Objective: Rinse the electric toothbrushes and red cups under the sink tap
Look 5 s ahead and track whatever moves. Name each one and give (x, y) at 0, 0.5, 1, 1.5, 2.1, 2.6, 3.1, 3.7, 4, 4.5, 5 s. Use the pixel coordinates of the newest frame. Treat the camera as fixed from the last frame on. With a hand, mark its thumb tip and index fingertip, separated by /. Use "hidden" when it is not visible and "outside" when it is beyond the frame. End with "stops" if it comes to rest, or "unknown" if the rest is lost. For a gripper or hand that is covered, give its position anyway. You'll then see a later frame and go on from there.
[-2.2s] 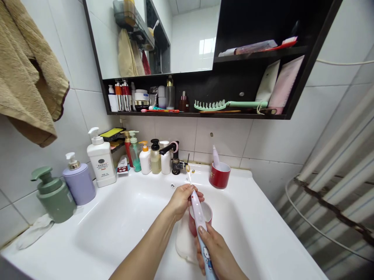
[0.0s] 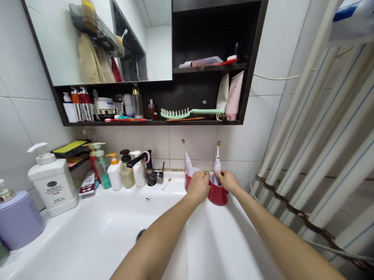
pink and blue electric toothbrush: (189, 164) (181, 191) (173, 206) (167, 255) (167, 247) (164, 254) (164, 240) (166, 251) (165, 247) (165, 251) (173, 238)
red cup with gold ornament: (191, 180) (189, 219) (183, 223) (177, 227) stops
white toothbrush head with yellowish bristles: (184, 145) (177, 164) (176, 167) (156, 196) (152, 195) (153, 195) (150, 194) (150, 196) (151, 195) (148, 196) (175, 180)
left hand: (208, 186)/(213, 181) (184, 219)/(190, 217) unknown
right hand: (215, 172)/(215, 172) (185, 195)/(187, 189) (169, 205)/(170, 203) (159, 248)/(158, 256) (157, 248)/(156, 246) (155, 247)/(154, 250) (155, 248)/(154, 244) (157, 249)/(155, 252) (158, 249)/(156, 249) (157, 253)/(155, 257) (166, 238)/(165, 242)

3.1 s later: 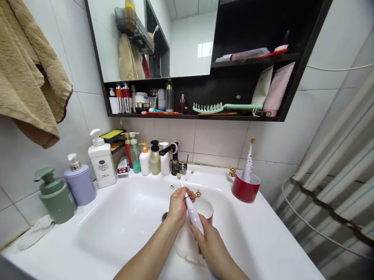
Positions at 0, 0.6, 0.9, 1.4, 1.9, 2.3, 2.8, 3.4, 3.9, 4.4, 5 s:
pink and blue electric toothbrush: (196, 221) (198, 231) (198, 227) (198, 230) (205, 220) (203, 218) (197, 230) (199, 232) (202, 232) (202, 234) (208, 188)
white toothbrush head with yellowish bristles: (181, 181) (180, 183) (181, 182) (177, 183) (199, 173) (195, 176) stops
white toothbrush head with yellowish bristles: (190, 175) (190, 175) (190, 175) (190, 175) (191, 174) (192, 173) (178, 180) (182, 182) (187, 182) (190, 182) (221, 152)
left hand: (187, 188)/(187, 191) (186, 189)/(187, 191) (187, 189)/(188, 191) (179, 187)/(181, 189) (199, 178)/(198, 178) (190, 177)/(193, 177) (186, 184)/(184, 188) (189, 188)/(186, 192) (195, 191)/(194, 197) (196, 191)/(198, 197) (197, 206)/(199, 203)
right hand: (192, 224)/(189, 222) (194, 225)/(191, 228) (194, 225)/(191, 226) (194, 228)/(191, 232) (201, 218)/(198, 223) (200, 219)/(195, 218) (197, 229)/(191, 229) (197, 225)/(192, 224) (198, 225)/(194, 224) (197, 222)/(195, 228) (207, 184)/(204, 183)

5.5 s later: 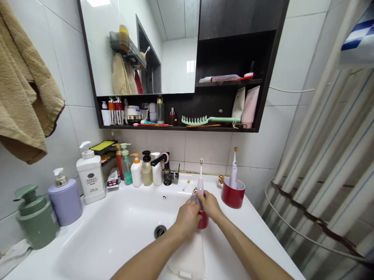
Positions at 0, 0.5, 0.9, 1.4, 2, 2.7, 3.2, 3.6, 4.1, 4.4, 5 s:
pink and blue electric toothbrush with cartoon print: (233, 176) (233, 176) (233, 176) (233, 176) (233, 176) (187, 211) (182, 218) (187, 236) (183, 236) (187, 237) (187, 228)
pink and blue electric toothbrush: (200, 191) (205, 167) stops
red cup with gold ornament: (233, 194) (233, 194) (233, 194) (232, 194) (232, 193) (193, 233) (193, 226) stops
red cup with gold ornament: (201, 218) (208, 188) (207, 188) stops
white toothbrush head with yellowish bristles: (236, 154) (236, 154) (236, 154) (236, 154) (236, 154) (179, 176) (161, 175) (172, 189) (168, 190) (170, 195) (179, 183)
white toothbrush head with yellowish bristles: (201, 166) (205, 149) stops
left hand: (199, 216)/(201, 213) (208, 185)/(209, 183) (206, 178)/(204, 168) (200, 169)/(206, 172) (191, 197)/(196, 215) (185, 194)/(187, 194) (169, 189)/(171, 187) (176, 194)/(177, 196) (173, 195)/(174, 196) (172, 191)/(175, 192) (184, 185)/(182, 184)
right hand: (198, 191)/(197, 195) (210, 175)/(210, 173) (213, 175)/(216, 166) (226, 171)/(218, 172) (230, 190)/(233, 192) (195, 235)/(197, 240) (200, 228)/(195, 218) (185, 239)/(184, 240) (183, 237)/(181, 238) (188, 240)/(184, 241) (187, 244)/(183, 229)

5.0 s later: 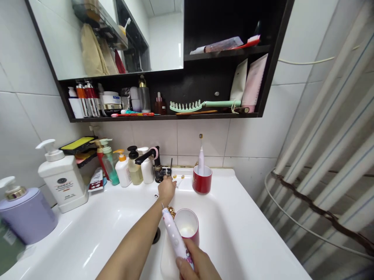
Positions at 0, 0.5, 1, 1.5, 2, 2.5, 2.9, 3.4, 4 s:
pink and blue electric toothbrush with cartoon print: (177, 241) (181, 255) outside (163, 278) outside outside outside outside (184, 220)
red cup with gold ornament: (188, 226) (188, 226) (188, 226) (188, 226) (188, 226) (188, 226) (188, 226) (188, 226) (188, 241)
white toothbrush head with yellowish bristles: (181, 180) (169, 180) (155, 191) (158, 190) (179, 199) (175, 195) (171, 191) (162, 191) (182, 169)
left hand: (176, 183)/(174, 181) (169, 189)/(171, 192) (162, 196)/(160, 199) (165, 197)/(164, 201) (174, 205)/(182, 211) unknown
right hand: (178, 261)/(173, 240) (182, 250)/(180, 246) (169, 260)/(172, 266) (170, 258)/(169, 256) (173, 258)/(170, 252) (185, 261)/(180, 257) (181, 251)/(176, 258) (181, 246)/(175, 259) (185, 206)/(184, 203)

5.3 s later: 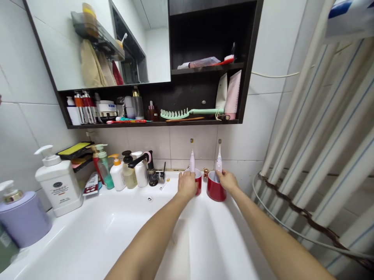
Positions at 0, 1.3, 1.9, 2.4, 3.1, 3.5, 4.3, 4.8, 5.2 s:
pink and blue electric toothbrush: (192, 163) (175, 246) (165, 251) (164, 259) (163, 259) (160, 252) (169, 238) (157, 262) (160, 263)
red cup with gold ornament: (196, 183) (175, 228) stops
white toothbrush head with yellowish bristles: (166, 183) (166, 183) (166, 183) (166, 183) (166, 183) (166, 183) (164, 183) (150, 197) (153, 197)
white toothbrush head with yellowish bristles: (192, 145) (162, 180) (154, 194) (153, 196) (150, 196) (154, 194) (172, 184) stops
left hand: (198, 183)/(200, 179) (158, 203)/(165, 203) (159, 206)/(160, 209) (158, 207)/(159, 208) (156, 206)/(158, 207) (154, 196)/(156, 199) (162, 189)/(161, 190) (153, 203)/(152, 205) (159, 205)/(157, 210)
right hand: (217, 171)/(217, 170) (171, 223)/(168, 227) (158, 244)/(160, 251) (157, 243)/(157, 255) (158, 242)/(157, 252) (157, 252)/(156, 255) (165, 243)/(165, 235) (155, 255)/(156, 264) (158, 248)/(160, 259)

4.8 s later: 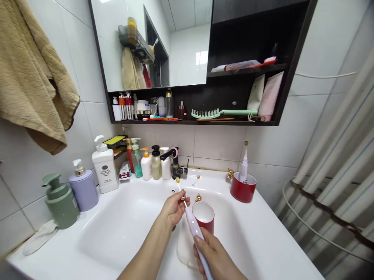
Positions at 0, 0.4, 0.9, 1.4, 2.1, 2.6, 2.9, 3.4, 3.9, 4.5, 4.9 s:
pink and blue electric toothbrush with cartoon print: (244, 169) (244, 169) (244, 169) (244, 169) (244, 169) (244, 169) (244, 169) (244, 169) (244, 169) (243, 178) (208, 209)
pink and blue electric toothbrush: (198, 237) (199, 238) (202, 236) (200, 236) (206, 196) (215, 160) stops
red cup with gold ornament: (243, 187) (243, 187) (243, 187) (243, 187) (243, 187) (243, 187) (243, 187) (243, 187) (243, 187) (246, 200) (208, 231)
red cup with gold ornament: (203, 219) (203, 219) (203, 219) (203, 219) (208, 224) (217, 181) (218, 180) (217, 183) stops
white toothbrush head with yellowish bristles: (180, 187) (183, 187) (188, 186) (188, 182) (206, 169) (214, 142) (212, 143) stops
white toothbrush head with yellowish bristles: (246, 148) (246, 148) (246, 148) (246, 148) (246, 148) (246, 148) (246, 148) (246, 148) (246, 148) (242, 152) (204, 172)
left hand: (185, 191)/(184, 193) (191, 194)/(189, 198) (195, 195)/(195, 198) (193, 191)/(195, 193) (203, 221)/(208, 219) (215, 181)/(218, 180) (216, 180)/(219, 177) (226, 167)/(204, 140) (199, 161)/(214, 185) (206, 193)/(206, 201) (210, 194)/(210, 192)
right hand: (194, 232)/(193, 240) (195, 228)/(195, 237) (197, 224)/(197, 236) (199, 218)/(197, 228) (204, 195)/(203, 198) (221, 175)/(221, 172) (221, 173)/(222, 171) (231, 169)/(245, 145) (230, 167)/(230, 190) (245, 198)/(247, 201) (210, 232)/(214, 236)

